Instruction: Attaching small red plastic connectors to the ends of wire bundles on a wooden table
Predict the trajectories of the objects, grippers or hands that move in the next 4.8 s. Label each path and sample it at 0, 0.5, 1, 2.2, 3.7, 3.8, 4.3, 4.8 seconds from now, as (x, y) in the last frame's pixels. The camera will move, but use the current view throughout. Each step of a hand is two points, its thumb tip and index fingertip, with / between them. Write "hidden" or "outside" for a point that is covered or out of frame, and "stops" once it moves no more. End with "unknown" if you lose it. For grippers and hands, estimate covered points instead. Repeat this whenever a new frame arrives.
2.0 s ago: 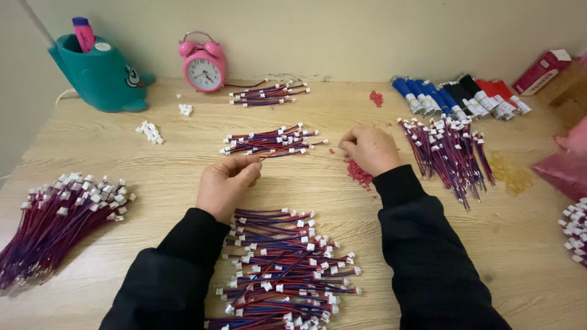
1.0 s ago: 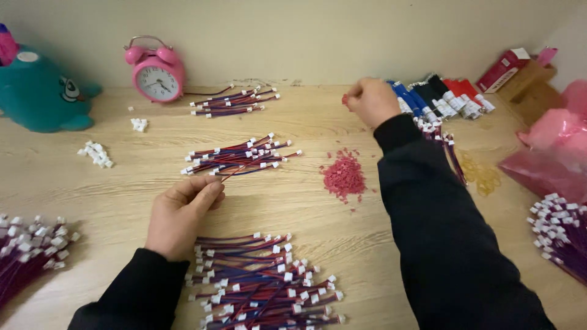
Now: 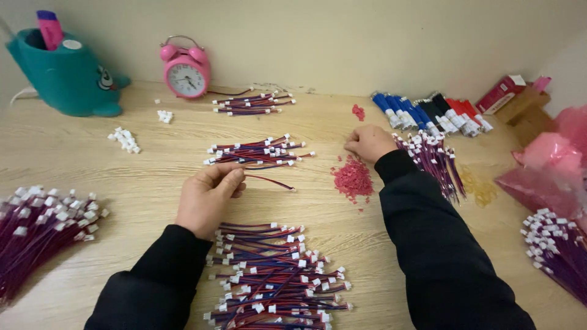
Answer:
red and blue wire with white plugs: (268, 180) (267, 180) (258, 174) (257, 177) (253, 178) (254, 179) (254, 220) (254, 220)
left hand: (241, 173)/(243, 168) (243, 173)/(243, 167) (246, 173)/(246, 165) (245, 174)/(246, 167) (243, 176)/(238, 161) (245, 176)/(240, 161) (234, 173)/(231, 154) (217, 171)/(218, 157)
right hand: (345, 147)/(348, 143) (293, 145)/(293, 141) (268, 165)/(267, 159) (259, 177)/(254, 168) (258, 177)/(249, 171) (258, 179)/(251, 172) (255, 196)/(249, 190) (256, 153)/(254, 150)

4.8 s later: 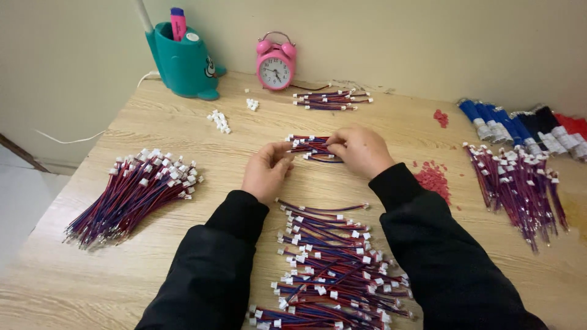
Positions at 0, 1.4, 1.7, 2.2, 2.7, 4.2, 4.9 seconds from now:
red and blue wire with white plugs: (316, 149) (326, 163) (326, 165) (327, 166) (325, 165) (323, 163) (316, 164)
left hand: (290, 160)/(292, 147) (296, 159)/(294, 155) (297, 160)/(296, 157) (297, 160)/(297, 157) (298, 159)/(297, 155) (307, 158)/(305, 145) (306, 159)/(304, 143)
right hand: (330, 148)/(328, 144) (409, 168)/(409, 168) (402, 167)/(405, 170) (399, 163)/(401, 162) (398, 148)/(401, 145) (314, 168)/(317, 157) (318, 169)/(314, 162)

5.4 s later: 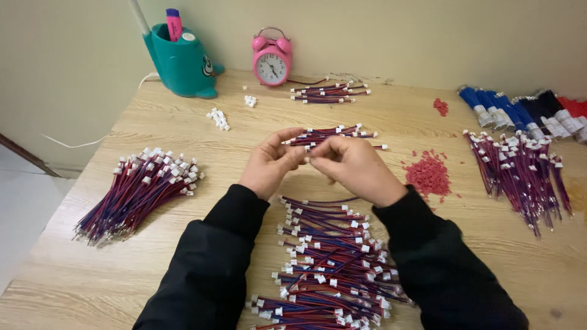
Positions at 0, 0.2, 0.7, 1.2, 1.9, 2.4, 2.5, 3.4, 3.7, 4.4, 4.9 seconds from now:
red and blue wire with white plugs: hidden hidden (320, 140) (319, 142) (324, 158) (324, 159) (324, 158) (316, 154) (314, 155) stops
left hand: (306, 150)/(302, 130) (277, 135)/(279, 129) (281, 149)/(282, 137) (295, 148)/(294, 139) (297, 158)/(300, 151) (300, 159)/(301, 151) (302, 158)/(302, 151) (299, 153)/(301, 149) (305, 154)/(302, 145) stops
right hand: (314, 165)/(311, 158) (326, 159)/(323, 157) (332, 140)/(334, 136) (333, 156)/(341, 153) (403, 158)/(408, 158) (401, 146)/(406, 148) (398, 141)/(404, 138) (312, 157)/(311, 149) stops

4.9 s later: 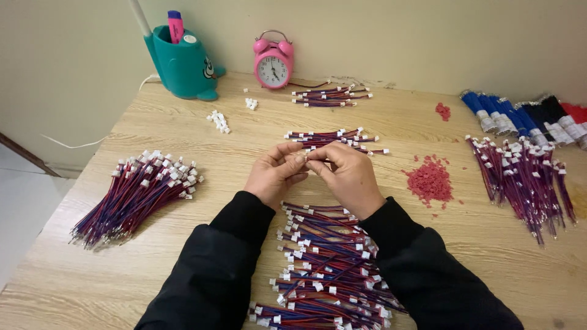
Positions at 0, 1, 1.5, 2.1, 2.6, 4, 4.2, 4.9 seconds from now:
red and blue wire with white plugs: hidden hidden hidden hidden hidden (316, 164) (338, 170) (336, 166)
left hand: (303, 157)/(301, 146) (299, 158)/(297, 145) (302, 160)/(301, 146) (304, 159)/(302, 144) (308, 166)/(303, 142) (314, 170)/(314, 162) (306, 166)/(306, 162) (303, 162)/(305, 159)
right hand: (309, 161)/(307, 158) (308, 159)/(308, 155) (306, 162)/(303, 161) (315, 164)/(310, 158) (314, 168)/(309, 161) (314, 166)/(311, 165) (373, 149)/(372, 143) (413, 153)/(422, 156)

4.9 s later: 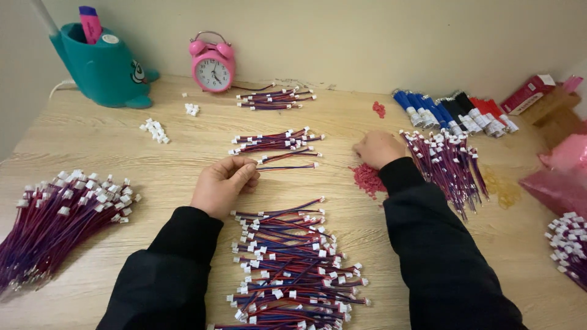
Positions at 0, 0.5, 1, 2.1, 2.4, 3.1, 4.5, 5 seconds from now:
red and blue wire with white plugs: (286, 168) (286, 168) (284, 158) (259, 165) (259, 166) (257, 169) hidden hidden
left hand: (253, 167)/(255, 164) (254, 167)/(255, 164) (251, 163)/(255, 158) (255, 169)/(251, 156) (254, 167)/(248, 153) (257, 168)/(251, 148) (253, 166)/(250, 157) (253, 173)/(252, 164)
right hand: (357, 149)/(365, 151) (354, 151)/(360, 152) (309, 146)/(307, 129) (260, 173)/(255, 167) (259, 172)/(258, 165) (261, 176)/(254, 170) (274, 159)/(274, 156) (359, 150)/(363, 151)

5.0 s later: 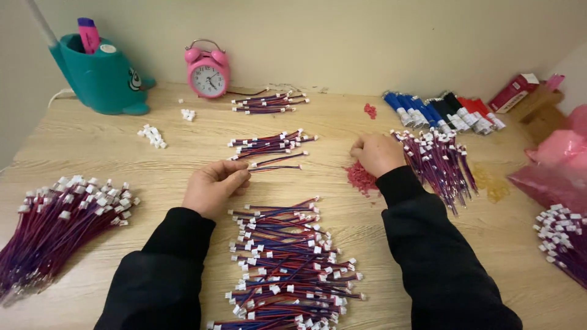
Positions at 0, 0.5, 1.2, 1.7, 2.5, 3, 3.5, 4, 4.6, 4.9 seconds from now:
red and blue wire with white plugs: (273, 168) (273, 169) (251, 165) (252, 167) (251, 169) (251, 173) (252, 175) (269, 186) (265, 196) (265, 196)
red and blue wire with white plugs: (279, 159) (279, 159) hidden hidden hidden hidden hidden (274, 163) (257, 171) (268, 170)
left hand: (249, 175)/(247, 167) (248, 174)/(248, 167) (238, 166)/(238, 160) (245, 168)/(240, 154) (246, 170)/(241, 154) (246, 173)/(243, 155) (250, 176)/(249, 157) (240, 178)/(246, 172) (245, 174)/(247, 165) (237, 171)/(241, 163)
right hand: (351, 150)/(355, 151) (351, 150)/(353, 156) (257, 170)/(254, 159) (255, 169)/(249, 162) (251, 173)/(246, 166) (255, 173)/(248, 169) (256, 180)/(252, 174) (282, 169)/(286, 161) (268, 169)/(273, 165) (333, 151)/(337, 152)

